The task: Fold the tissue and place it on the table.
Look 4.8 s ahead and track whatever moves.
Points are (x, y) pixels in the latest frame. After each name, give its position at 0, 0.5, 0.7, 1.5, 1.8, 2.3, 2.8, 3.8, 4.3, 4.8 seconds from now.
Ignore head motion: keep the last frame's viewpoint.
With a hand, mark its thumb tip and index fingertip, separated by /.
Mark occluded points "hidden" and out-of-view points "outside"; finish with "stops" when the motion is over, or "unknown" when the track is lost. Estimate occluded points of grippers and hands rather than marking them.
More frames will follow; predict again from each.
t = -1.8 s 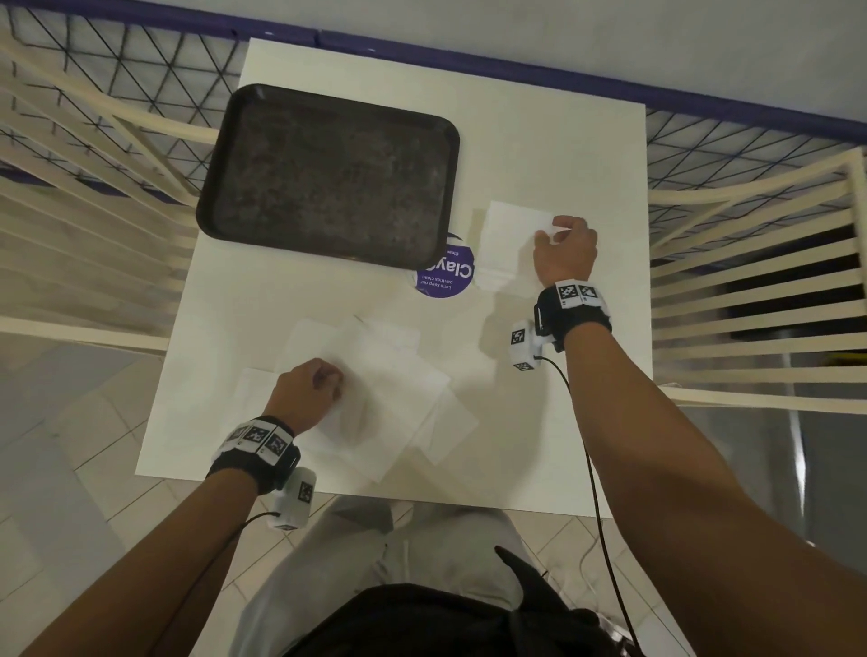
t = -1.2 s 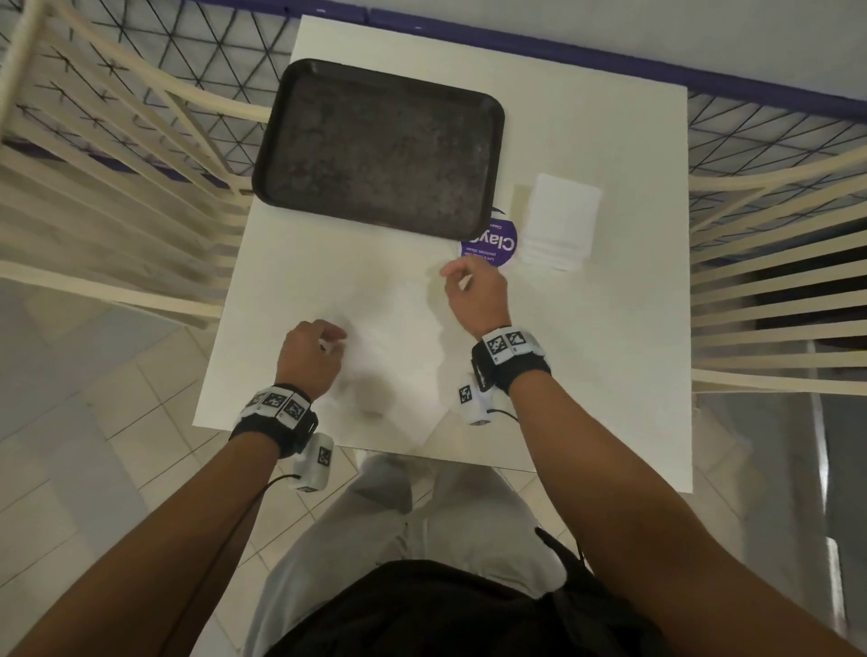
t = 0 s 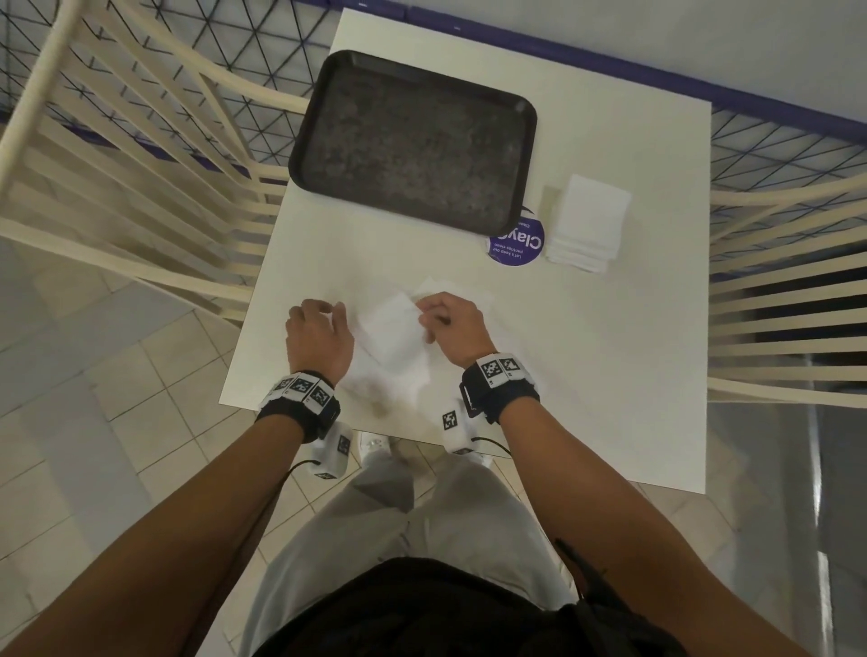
white paper tissue: (389, 333) (400, 320) (400, 310) (408, 310) (407, 323) (405, 325) (402, 325) (546, 222) (591, 208) (593, 211)
left hand: (341, 307)/(330, 312) (372, 300)/(367, 319) (375, 304)/(380, 304) (373, 315)/(387, 305) (377, 301)/(386, 297) (393, 301)/(397, 302) (377, 289)/(382, 295) (437, 281)/(445, 291) (427, 305)/(437, 310) (409, 300)/(418, 305)
right hand: (427, 320)/(421, 312) (428, 312)/(425, 302) (425, 299)/(430, 296) (455, 312)/(441, 309) (433, 301)/(427, 297) (402, 298)/(407, 296) (430, 292)/(431, 302) (585, 221)/(585, 224) (628, 200)/(628, 201) (614, 223)/(621, 205)

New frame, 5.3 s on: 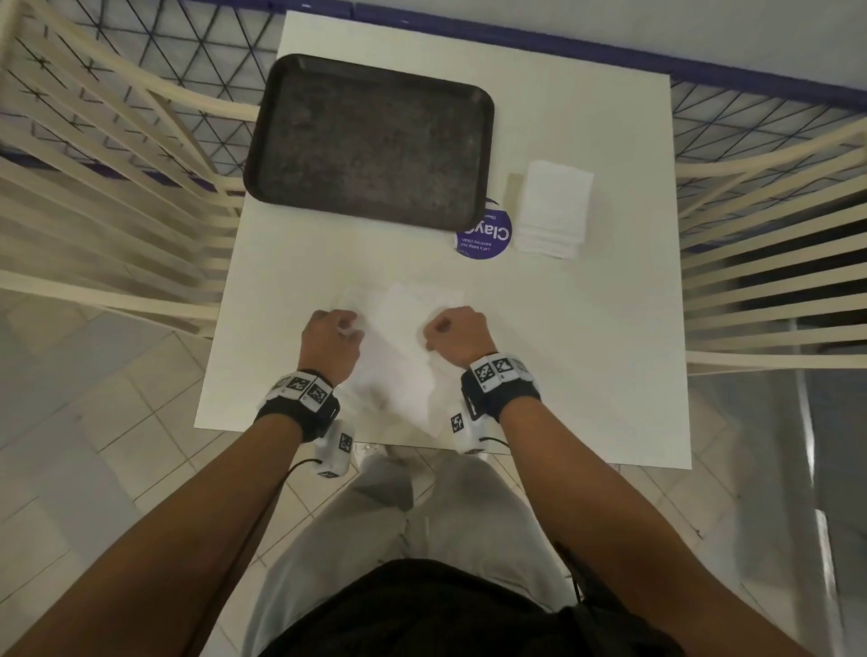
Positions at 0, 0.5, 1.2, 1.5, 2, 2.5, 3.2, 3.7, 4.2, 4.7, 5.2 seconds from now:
white paper tissue: (400, 350) (396, 348) (386, 333) (388, 317) (384, 324) (391, 332) (393, 333) (389, 329) (400, 317) (515, 219) (553, 199)
left hand: (356, 332)/(354, 320) (367, 326)/(359, 327) (358, 317)/(353, 321) (364, 308)/(355, 311) (364, 316)/(367, 304) (364, 302)/(368, 303) (375, 305)/(378, 308) (357, 295)/(362, 296) (365, 285)/(373, 283) (404, 311)/(409, 314) (402, 326)/(407, 326)
right hand: (432, 328)/(430, 337) (415, 349)/(419, 361) (411, 337)/(415, 348) (415, 324)/(421, 321) (427, 315)/(424, 309) (423, 312)/(421, 306) (385, 308)/(394, 310) (418, 299)/(420, 311) (425, 304)/(427, 303) (555, 212)/(554, 212) (587, 191)/(587, 190)

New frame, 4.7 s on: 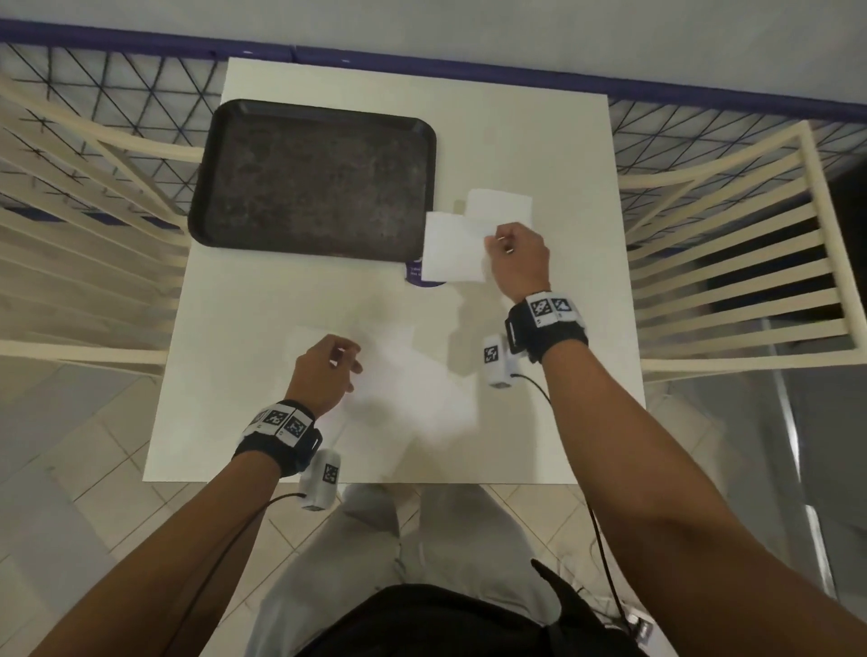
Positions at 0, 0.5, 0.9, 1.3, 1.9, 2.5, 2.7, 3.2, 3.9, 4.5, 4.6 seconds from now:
white paper tissue: (455, 248) (496, 224) stops
white paper tissue: hidden (380, 396) (380, 396) (380, 396) (354, 386) (346, 356) (354, 344) (360, 350) (355, 362) (341, 357) (341, 356)
left hand: (349, 348)/(356, 350) (350, 362)/(356, 361) (344, 360)/(349, 358) (316, 376)/(317, 362) (319, 375)/(316, 372) (312, 338)/(307, 340) (317, 344)/(312, 343) (312, 353)/(326, 346) (325, 340)/(326, 341) (303, 332)/(301, 335) (301, 329)/(299, 332)
right hand: (490, 241)/(491, 240) (526, 215)/(526, 214) (516, 238)/(512, 225) (407, 338)/(403, 340) (369, 394)/(373, 401) (370, 354)/(376, 351) (380, 344)/(381, 338) (403, 345)/(382, 338) (358, 335)/(360, 325) (356, 321)/(355, 327) (360, 319)/(357, 325)

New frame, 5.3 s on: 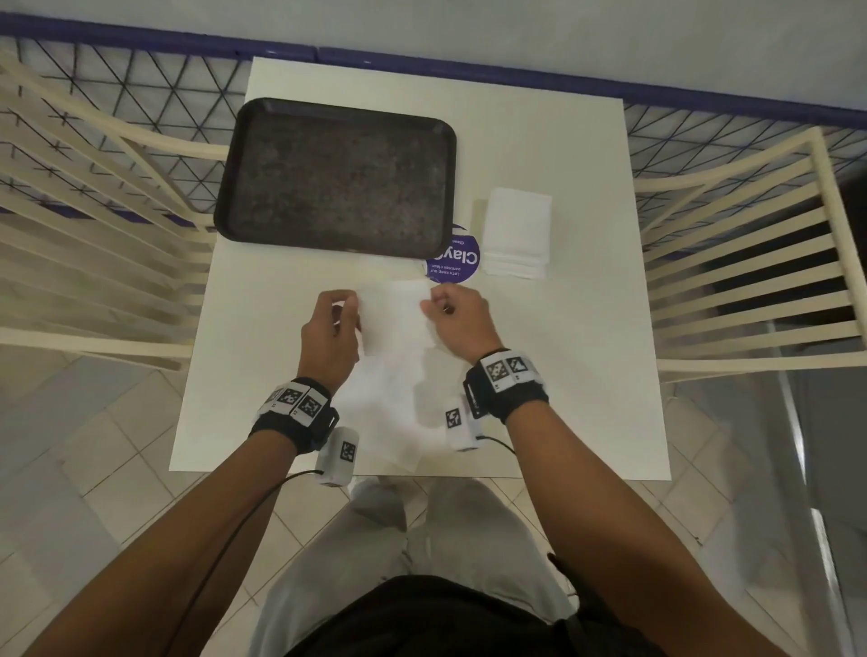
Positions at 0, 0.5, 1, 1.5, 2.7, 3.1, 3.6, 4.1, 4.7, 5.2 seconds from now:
white paper tissue: (397, 316) (511, 220) stops
white paper tissue: hidden (416, 388) (416, 388) (417, 389) (391, 353) (396, 376) (392, 378) (386, 375) (386, 369) (434, 308)
left hand: (350, 300)/(355, 302) (379, 347)/(385, 350) (408, 365)/(395, 363) (405, 366)/(398, 369) (364, 356)/(367, 348) (352, 371)/(377, 359) (363, 350)/(367, 349) (359, 343)/(364, 345) (346, 337)/(353, 336) (376, 330)/(384, 336)
right hand: (425, 303)/(428, 306) (541, 213)/(543, 214) (549, 223)/(563, 211) (496, 299)/(495, 283) (419, 354)/(423, 344) (441, 359)/(416, 353) (411, 350)/(407, 338) (397, 347)/(397, 347) (406, 344)/(412, 344) (464, 302)/(464, 302)

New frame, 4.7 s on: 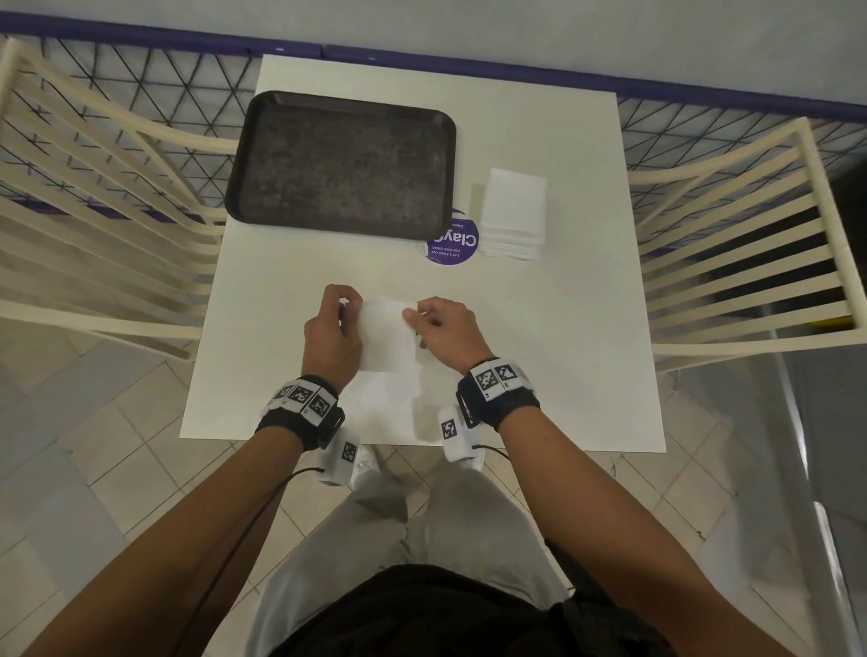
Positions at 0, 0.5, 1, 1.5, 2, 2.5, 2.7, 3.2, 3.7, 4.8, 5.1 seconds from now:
white paper tissue: (387, 336) (434, 281) (513, 195) stops
white paper tissue: hidden hidden (401, 372) (401, 372) (401, 372) (381, 361) (384, 325) (395, 312) (389, 335) (382, 334) (379, 333)
left hand: (350, 304)/(356, 304) (378, 299)/(386, 307) (374, 344)/(379, 348) (364, 340)/(370, 344) (359, 367)/(356, 342) (358, 336)/(362, 329) (346, 312)/(334, 301) (372, 321)/(371, 324) (356, 316)/(362, 307) (364, 304)/(365, 304) (352, 300)/(355, 300)
right hand: (407, 312)/(413, 314) (462, 275)/(463, 276) (544, 189)/(542, 190) (549, 205)/(547, 201) (422, 320)/(416, 316) (387, 344)/(391, 333) (398, 315)/(403, 310) (406, 295)/(415, 300) (421, 309)/(412, 303) (372, 301)/(376, 303) (379, 302)/(381, 303)

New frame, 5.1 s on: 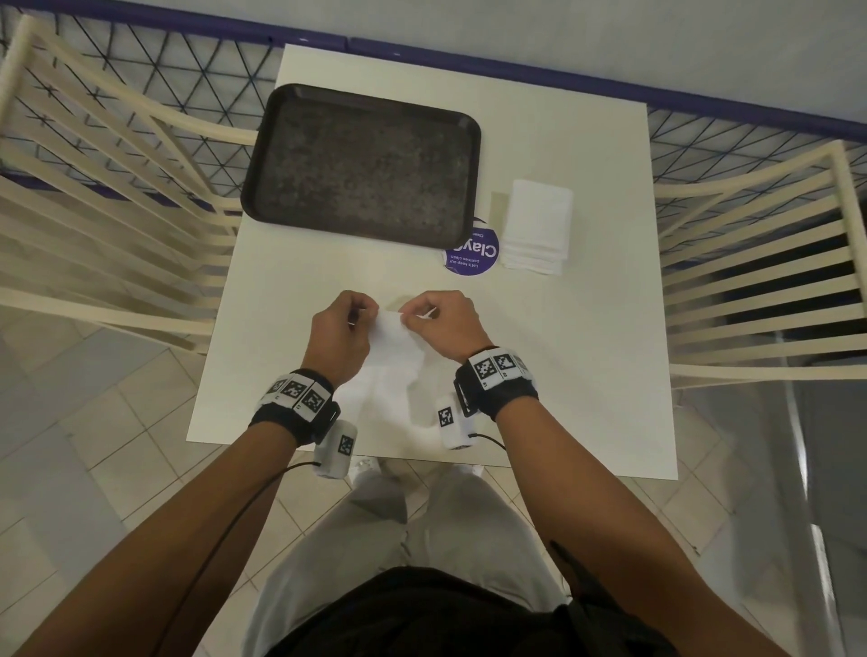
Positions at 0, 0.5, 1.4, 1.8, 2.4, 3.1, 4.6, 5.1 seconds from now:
white paper tissue: (394, 344) (398, 332) (536, 212) stops
white paper tissue: hidden hidden (412, 363) (412, 363) (407, 326) (407, 331) (396, 344) (396, 333)
left hand: (370, 311)/(373, 311) (362, 303)/(369, 300) (397, 334)/(383, 328) (394, 336)/(386, 333) (381, 305)/(372, 309) (376, 331)/(380, 323) (364, 311)/(368, 312) (360, 303)/(365, 302)
right hand: (398, 316)/(401, 317) (414, 304)/(419, 304) (567, 201)/(570, 201) (550, 231)/(556, 213) (420, 327)/(431, 332) (438, 328)/(434, 322) (418, 311)/(418, 314) (416, 320)/(421, 320)

